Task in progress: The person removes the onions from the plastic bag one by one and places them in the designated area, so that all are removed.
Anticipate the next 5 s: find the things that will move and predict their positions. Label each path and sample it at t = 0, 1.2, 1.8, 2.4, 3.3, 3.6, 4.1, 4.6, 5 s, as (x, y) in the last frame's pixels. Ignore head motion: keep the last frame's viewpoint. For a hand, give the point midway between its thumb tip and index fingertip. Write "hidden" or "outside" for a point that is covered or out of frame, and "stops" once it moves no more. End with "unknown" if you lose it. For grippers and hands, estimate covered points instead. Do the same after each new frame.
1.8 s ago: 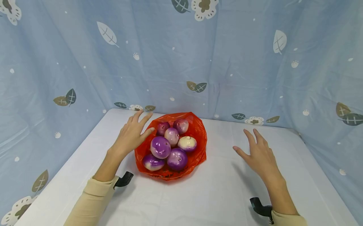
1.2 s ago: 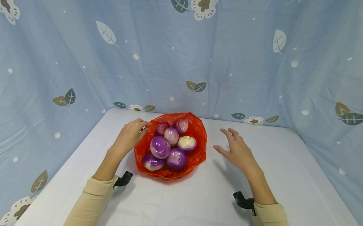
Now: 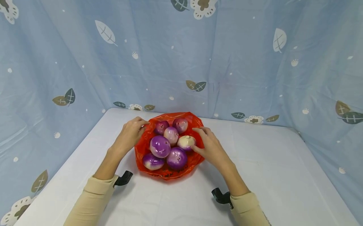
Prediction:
white and purple onion: (187, 143) (187, 143) (186, 143) (187, 142) (200, 131) (211, 130) (218, 134) (221, 136) (221, 138)
right hand: (191, 139) (187, 145) (185, 146) (187, 145) (202, 135) (212, 133) (219, 135) (222, 138) (222, 139)

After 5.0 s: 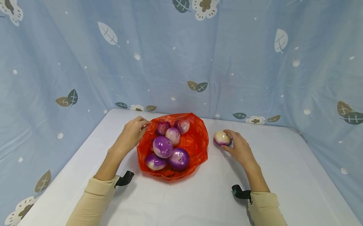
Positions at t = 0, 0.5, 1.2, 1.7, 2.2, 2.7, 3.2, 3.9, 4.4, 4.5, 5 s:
right hand: (224, 140) (224, 140) (224, 139) (224, 139) (224, 139) (221, 137) (212, 138) (199, 143) (188, 150) (187, 151) (181, 157)

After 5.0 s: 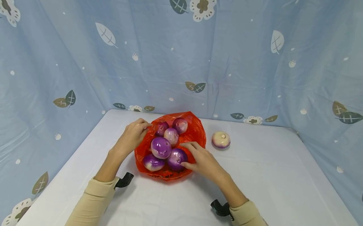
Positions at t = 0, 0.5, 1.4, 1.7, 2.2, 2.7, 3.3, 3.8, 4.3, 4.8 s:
purple onion: (177, 159) (177, 159) (177, 160) (178, 159) (182, 157) (186, 155) (190, 152) (192, 150) (196, 147) (203, 142)
right hand: (179, 157) (176, 159) (176, 161) (176, 160) (180, 159) (184, 156) (188, 154) (191, 152) (196, 149) (205, 144)

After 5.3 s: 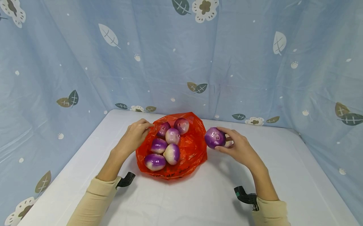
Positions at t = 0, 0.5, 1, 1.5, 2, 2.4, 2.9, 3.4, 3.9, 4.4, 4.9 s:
purple onion: (215, 138) (223, 136) (230, 135) (237, 134) (241, 136) (241, 137) (241, 139) (241, 141) stops
right hand: (216, 140) (224, 137) (232, 136) (239, 136) (244, 137) (244, 138) (244, 140) (243, 142) stops

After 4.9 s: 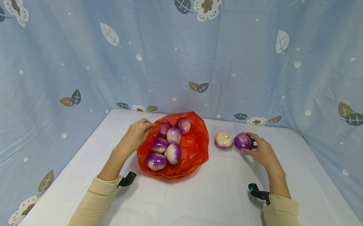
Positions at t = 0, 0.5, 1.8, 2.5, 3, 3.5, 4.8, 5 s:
right hand: (245, 143) (246, 143) (242, 137) (228, 138) (215, 141) (206, 146) (189, 150) (185, 150)

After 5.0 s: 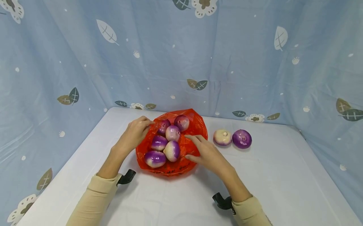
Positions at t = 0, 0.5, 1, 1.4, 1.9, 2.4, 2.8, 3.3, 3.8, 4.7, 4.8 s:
white and purple onion: (172, 151) (172, 151) (172, 151) (171, 151) (172, 152) (177, 148) (182, 147) (190, 143) (201, 138) (227, 132) (231, 131)
right hand: (184, 148) (175, 148) (171, 150) (169, 153) (171, 153) (176, 150) (180, 148) (189, 144) (201, 139) (228, 133) (232, 132)

